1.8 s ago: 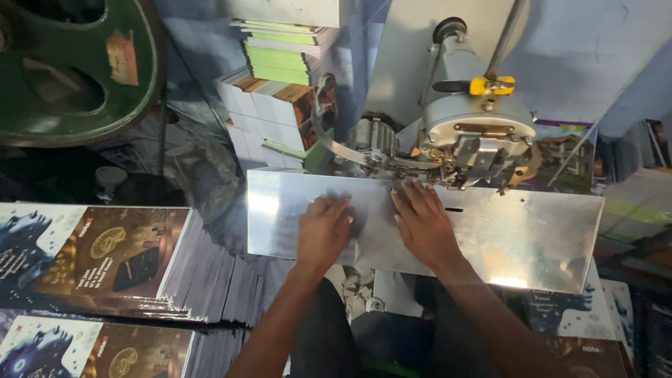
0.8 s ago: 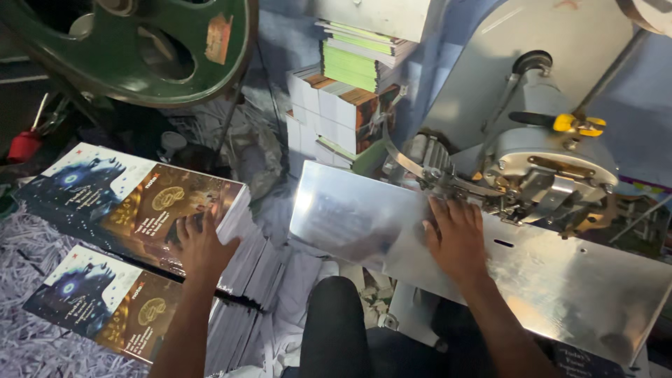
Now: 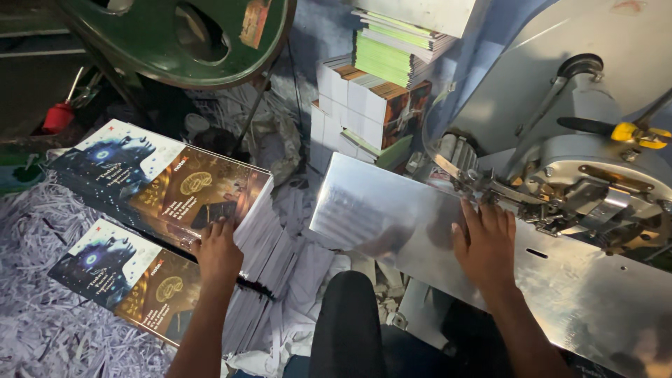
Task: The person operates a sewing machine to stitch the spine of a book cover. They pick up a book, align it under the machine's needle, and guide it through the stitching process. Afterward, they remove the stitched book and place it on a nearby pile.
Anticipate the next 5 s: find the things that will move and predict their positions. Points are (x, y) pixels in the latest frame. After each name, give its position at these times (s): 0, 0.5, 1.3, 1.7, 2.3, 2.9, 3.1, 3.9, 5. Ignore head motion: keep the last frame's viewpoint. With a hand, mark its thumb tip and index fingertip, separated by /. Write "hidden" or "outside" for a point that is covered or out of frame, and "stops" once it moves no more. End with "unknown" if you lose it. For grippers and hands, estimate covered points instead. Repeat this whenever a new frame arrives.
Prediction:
blue and brown glossy notebook: (160, 181) (172, 185) (191, 207) (212, 212) (274, 221) (293, 222) (293, 223) (292, 220) (325, 232)
left hand: (227, 242)/(230, 221) (241, 241)/(237, 226) (271, 253)/(259, 232) (304, 264)/(296, 242) (316, 219)/(312, 203) (315, 197)/(314, 178) (313, 197)/(311, 184) (310, 192)/(309, 181) (250, 172)/(242, 171)
right hand: (454, 227)/(463, 198) (446, 236)/(460, 207) (295, 230)/(285, 235) (305, 221)/(304, 224) (384, 243)/(382, 231) (402, 246)/(391, 231) (402, 246)/(401, 227) (402, 270)/(395, 270) (467, 286)/(460, 289)

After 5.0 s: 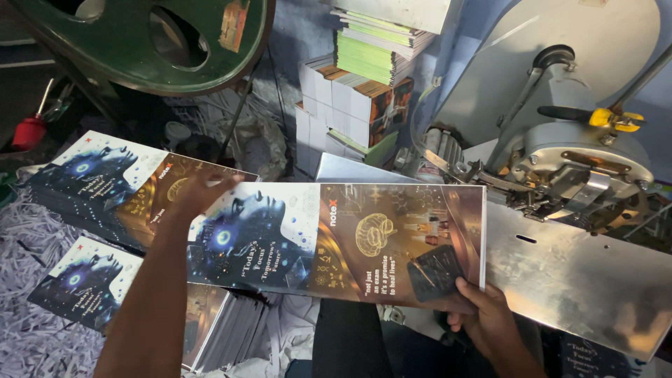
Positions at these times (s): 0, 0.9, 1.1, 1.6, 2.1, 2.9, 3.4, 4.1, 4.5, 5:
blue and brown glossy notebook: (318, 238) (303, 215) (303, 210) (286, 225) (275, 216) (216, 188) (259, 172) (321, 204) (347, 213) (376, 222)
left hand: (236, 181)/(227, 181) (130, 226)/(145, 204) (138, 219)/(134, 190) (122, 187)/(108, 165) (100, 151)/(89, 131) (25, 130)/(2, 109) (114, 91)/(105, 75) (230, 136)/(225, 123) (260, 148)/(260, 135) (286, 155)/(288, 142)
right hand: (462, 283)/(455, 287) (447, 267)/(443, 269) (448, 262)/(446, 264) (484, 246)/(453, 250) (480, 264)/(474, 283) (409, 256)/(400, 261) (420, 201)/(403, 197) (456, 213)/(457, 229) (485, 219)/(487, 236) (523, 230)/(527, 245)

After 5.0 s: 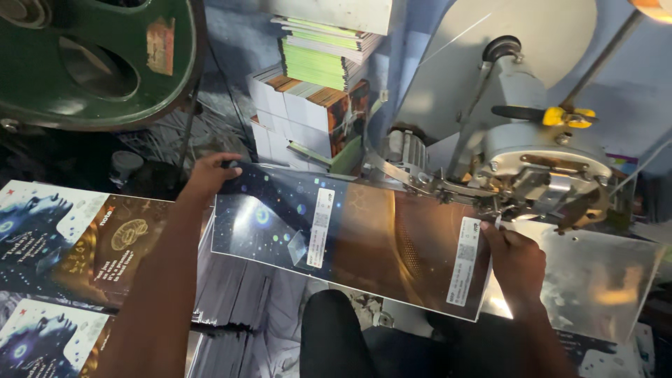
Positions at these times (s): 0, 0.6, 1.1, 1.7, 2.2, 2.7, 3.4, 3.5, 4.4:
blue and brown glossy notebook: (340, 233) (363, 236) (370, 237) (375, 240) (399, 247) (414, 249) (429, 253) (437, 254) (463, 262)
left hand: (239, 173)/(240, 159) (260, 177)/(260, 162) (266, 178)/(266, 162) (269, 180)/(266, 162) (290, 187)/(284, 171) (303, 190)/(294, 171) (318, 194)/(309, 175) (324, 195)/(315, 175) (343, 200)/(328, 181)
right hand: (486, 225)/(491, 239) (511, 234)/(533, 235) (518, 239)/(524, 213) (525, 243)/(531, 216) (553, 250)/(564, 229) (570, 252)/(579, 227) (521, 238)/(536, 221) (506, 239)/(519, 220) (529, 242)/(550, 225)

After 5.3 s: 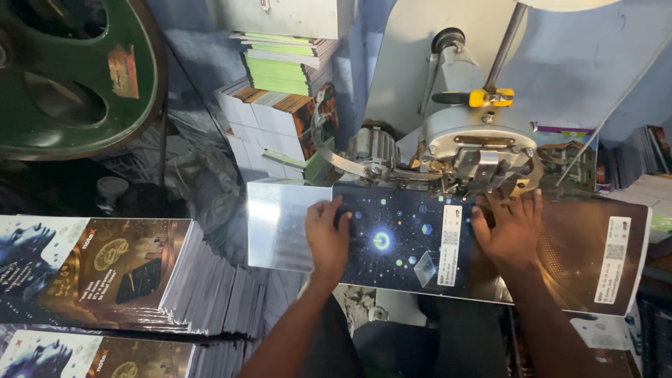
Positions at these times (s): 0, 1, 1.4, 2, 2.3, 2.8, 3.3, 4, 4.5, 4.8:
blue and brown glossy notebook: (470, 245) (501, 250) (522, 253) (532, 253) (551, 254) (579, 258) (601, 261) (606, 262) (601, 259) (613, 262)
left hand: (347, 216)/(338, 198) (373, 223)/(370, 204) (387, 231)/(387, 206) (395, 230)/(397, 206) (409, 232)/(412, 207) (429, 234)/(434, 209) (442, 237)/(447, 212) (444, 238)/(447, 211) (446, 235)/(449, 206) (448, 240)/(448, 205)
right hand: (474, 213)/(489, 191) (466, 214)/(474, 191) (487, 216)/(499, 200) (496, 214)/(509, 198) (466, 214)/(475, 194) (480, 216)/(493, 193) (496, 218)/(504, 197) (499, 225)/(510, 206) (576, 248)/(562, 191) (597, 250)/(587, 199)

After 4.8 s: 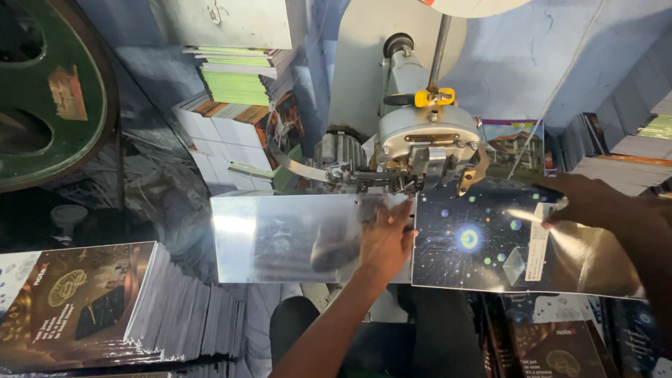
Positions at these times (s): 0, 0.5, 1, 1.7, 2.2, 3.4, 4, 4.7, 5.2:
blue and brown glossy notebook: (556, 237) (596, 282) (629, 316) (670, 315) (665, 373) (665, 373) hidden hidden hidden
blue and brown glossy notebook: (16, 305) (16, 305) (16, 305) (16, 305) (16, 305) (16, 305) (16, 305) (16, 305) outside
left hand: (413, 234)/(409, 200) (413, 239)/(409, 202) (412, 239)/(411, 204) (414, 240)/(411, 204) (414, 241)/(410, 206) (350, 241)/(347, 235) (213, 261)/(203, 247) (154, 327)/(97, 313) (142, 332)/(94, 318)
right hand: (548, 228)/(535, 181) (602, 257)/(615, 239) (651, 312)/outside (628, 305)/(651, 304) (558, 249)/(571, 237) (388, 242)/(381, 221) (345, 239)/(336, 216) stops

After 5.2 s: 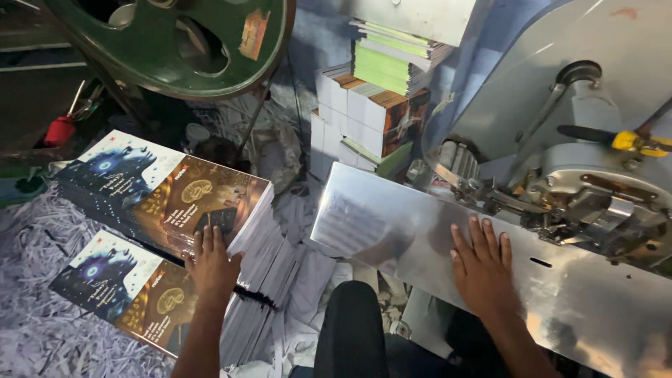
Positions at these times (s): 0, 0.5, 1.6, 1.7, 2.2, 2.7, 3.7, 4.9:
blue and brown glossy notebook: (160, 193) (170, 199) (179, 215) (182, 215) (210, 225) (252, 224) (274, 228) (289, 230)
left hand: (241, 255)/(214, 227) (242, 262)/(230, 239) (246, 261)/(233, 248) (249, 264)/(237, 249) (315, 299)/(287, 273) (305, 207)/(298, 176) (328, 204)/(324, 184) (344, 204)/(340, 190)
right hand: (453, 255)/(456, 227) (451, 255)/(454, 227) (285, 233)/(275, 242) (281, 224)/(266, 237) (309, 244)/(305, 233) (358, 245)/(354, 227) (377, 248)/(374, 233) (403, 274)/(398, 279)

